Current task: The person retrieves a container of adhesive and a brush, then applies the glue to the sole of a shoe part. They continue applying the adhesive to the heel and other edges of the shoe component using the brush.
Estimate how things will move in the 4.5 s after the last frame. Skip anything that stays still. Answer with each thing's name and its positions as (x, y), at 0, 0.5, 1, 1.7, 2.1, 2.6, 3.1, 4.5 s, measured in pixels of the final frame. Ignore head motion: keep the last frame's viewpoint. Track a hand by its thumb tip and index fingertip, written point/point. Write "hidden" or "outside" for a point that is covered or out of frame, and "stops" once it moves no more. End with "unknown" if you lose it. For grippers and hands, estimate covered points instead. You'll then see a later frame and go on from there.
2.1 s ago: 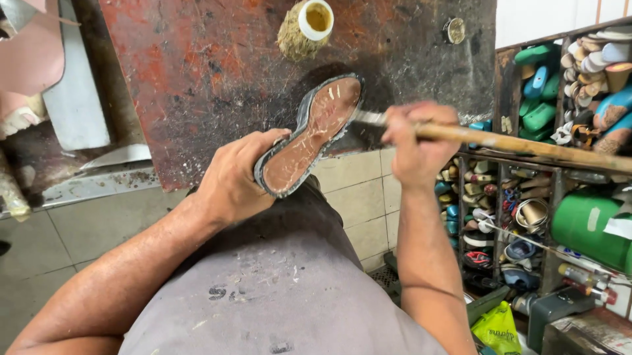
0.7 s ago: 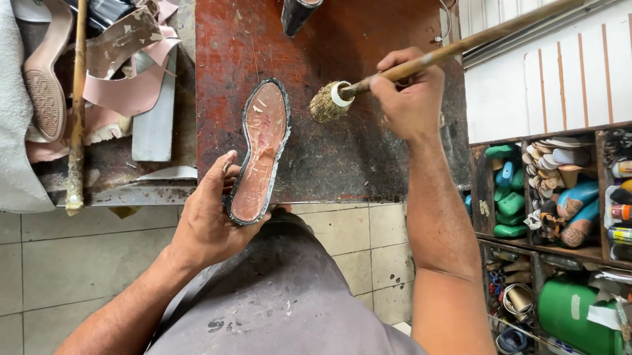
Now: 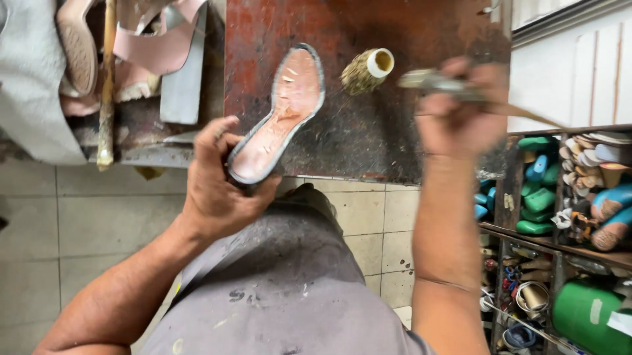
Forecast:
black high-heel platform sole: (281, 118) (324, 193) (363, 233) (350, 202) (347, 202) (354, 199) (346, 201) (355, 204)
long wooden-handled glue brush: (479, 99) (564, 179) (511, 193) (518, 176) (499, 150) (496, 125) (503, 216) (502, 212)
left hand: (273, 178)/(232, 122) (296, 237)/(273, 192) (345, 288)/(320, 232) (327, 240)/(305, 198) (323, 242)/(301, 202) (337, 241)/(310, 199) (329, 239)/(303, 201) (341, 243)/(315, 208)
right hand: (468, 78)/(469, 96) (588, 197)/(577, 180) (485, 203)/(490, 188) (441, 178)/(454, 165) (421, 147)/(434, 144) (415, 130)/(427, 127) (419, 201)/(438, 198) (422, 193)/(440, 195)

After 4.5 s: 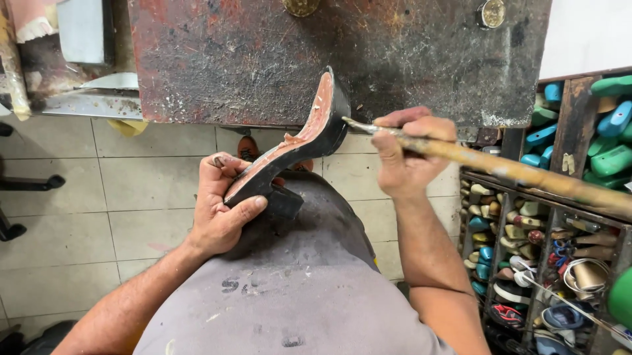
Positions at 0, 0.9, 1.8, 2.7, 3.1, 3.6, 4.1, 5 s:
black high-heel platform sole: (292, 154) (292, 151) (295, 153) (165, 48) (174, 40) (171, 28) (172, 45) (183, 40)
long wooden-handled glue brush: (484, 163) (489, 173) (447, 243) outside outside outside outside (345, 51)
left hand: (271, 200)/(242, 159) (259, 199)/(233, 167) (274, 200)/(246, 162) (186, 108)/(132, 87) (175, 125)/(145, 75) (179, 133)/(146, 55) (163, 131)/(153, 44) (185, 134)/(155, 38)
right hand: (376, 139)/(403, 142) (371, 152)/(393, 149) (319, 190)/(344, 194) outside outside outside unknown

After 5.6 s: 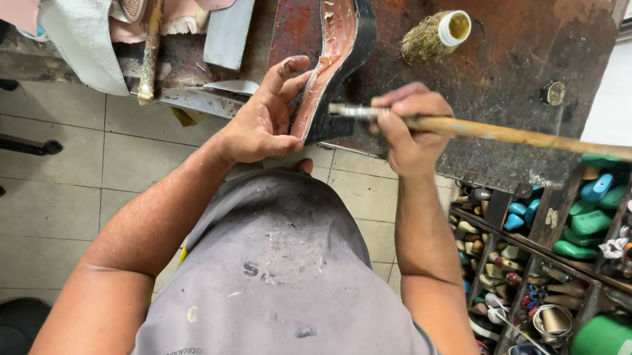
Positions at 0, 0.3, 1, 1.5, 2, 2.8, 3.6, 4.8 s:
black high-heel platform sole: (336, 74) (332, 70) (339, 68) (335, 69) (335, 68) (357, 38) (354, 46) (313, 19)
long wooden-handled glue brush: (474, 129) (484, 172) (460, 213) (459, 189) (472, 204) (554, 259) (526, 259) (483, 258)
left hand: (301, 143)/(308, 61) (300, 134)/(307, 55) (303, 135)/(310, 53) (287, 124)/(310, 52) (313, 117)/(314, 52) (345, 142)/(343, 37) (342, 147)/(337, 42) (329, 87)/(326, 25)
right hand: (379, 123)/(385, 127) (396, 140)/(396, 148) (378, 139)/(388, 145) (348, 155)/(357, 157) (408, 180)/(410, 170) (436, 160)/(452, 173) (388, 170)/(416, 174) (392, 146)/(402, 165)

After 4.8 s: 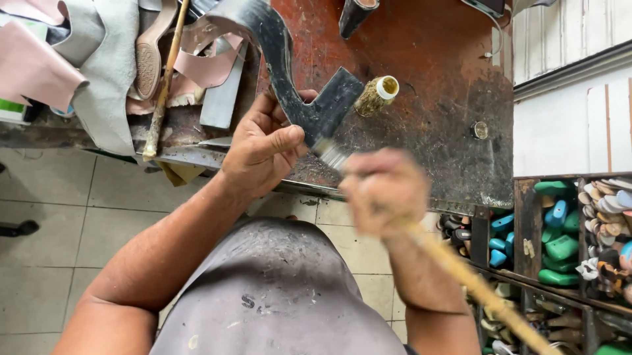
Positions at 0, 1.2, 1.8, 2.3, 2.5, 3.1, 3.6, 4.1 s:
black high-heel platform sole: (286, 89) (275, 101) (294, 65) (311, 81) (319, 65) (316, 72) (308, 75) (311, 84)
long wooden-handled glue brush: (439, 254) (441, 251) (462, 0) outside outside (545, 70) (481, 44) (508, 83)
left hand: (302, 132)/(296, 92) (287, 148)/(275, 84) (304, 96)/(298, 70) (315, 134)/(282, 12) (319, 105)/outside (316, 97)/(314, 12) (312, 110)/(292, 0) (307, 119)/(300, 11)
right hand: (354, 174)/(365, 189) (343, 176)/(347, 184) (331, 130)/(395, 34) (329, 121)/outside (335, 113)/outside (450, 76)/(445, 71) (399, 87)/(403, 77) (456, 82)/(464, 80)

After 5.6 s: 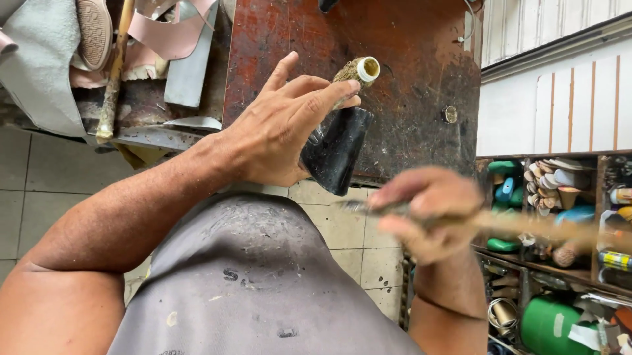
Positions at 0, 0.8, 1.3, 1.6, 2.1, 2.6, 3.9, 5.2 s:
black high-heel platform sole: (334, 150) (245, 107) (300, 112) (349, 128) (313, 111) (232, 72) (214, 83) (250, 95)
long wooden-handled glue brush: (494, 221) (415, 191) (458, 179) (482, 216) (521, 121) (454, 22) (373, 91) (407, 140)
left hand: (327, 175)/(350, 86) (253, 137)/(200, 26) (288, 150)/(286, 32) (327, 146)/(354, 47) (304, 147)/(313, 38) (249, 102)/outside (221, 114)/(146, 10) (222, 109)/outside
right hand: (386, 207)/(413, 204) (307, 172)/(327, 167) (355, 155)/(402, 146) (378, 184)/(406, 186) (450, 106)/(466, 106) (371, 70)/(374, 63) (287, 101)/(291, 94) (320, 82)/(317, 97)

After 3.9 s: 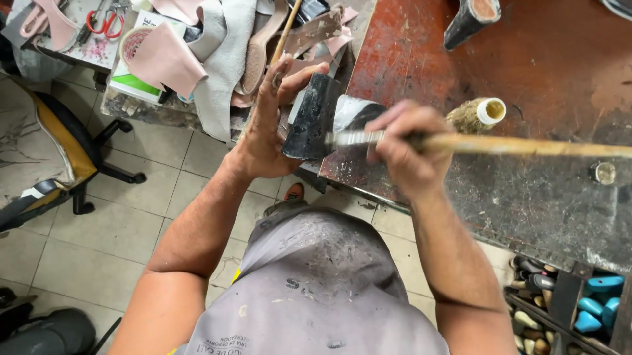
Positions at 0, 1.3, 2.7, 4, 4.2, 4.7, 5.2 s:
black high-heel platform sole: (324, 118) (352, 132) (331, 117) (355, 143) (348, 140) (316, 133) (326, 163)
long wooden-handled glue brush: (479, 145) (513, 204) (494, 162) (509, 189) (487, 207) (454, 267) (465, 301)
left hand: (324, 144)/(287, 62) (325, 142)/(344, 48) (320, 148)/(309, 60) (334, 162)/(344, 79) (328, 168)/(339, 82) (315, 160)/(287, 86) (323, 183)/(291, 124)
right hand: (384, 142)/(389, 136) (421, 129)/(415, 143) (397, 125)/(411, 116) (412, 151)/(416, 160) (398, 185)/(397, 193) (366, 192)/(373, 198) (362, 229)/(375, 229)

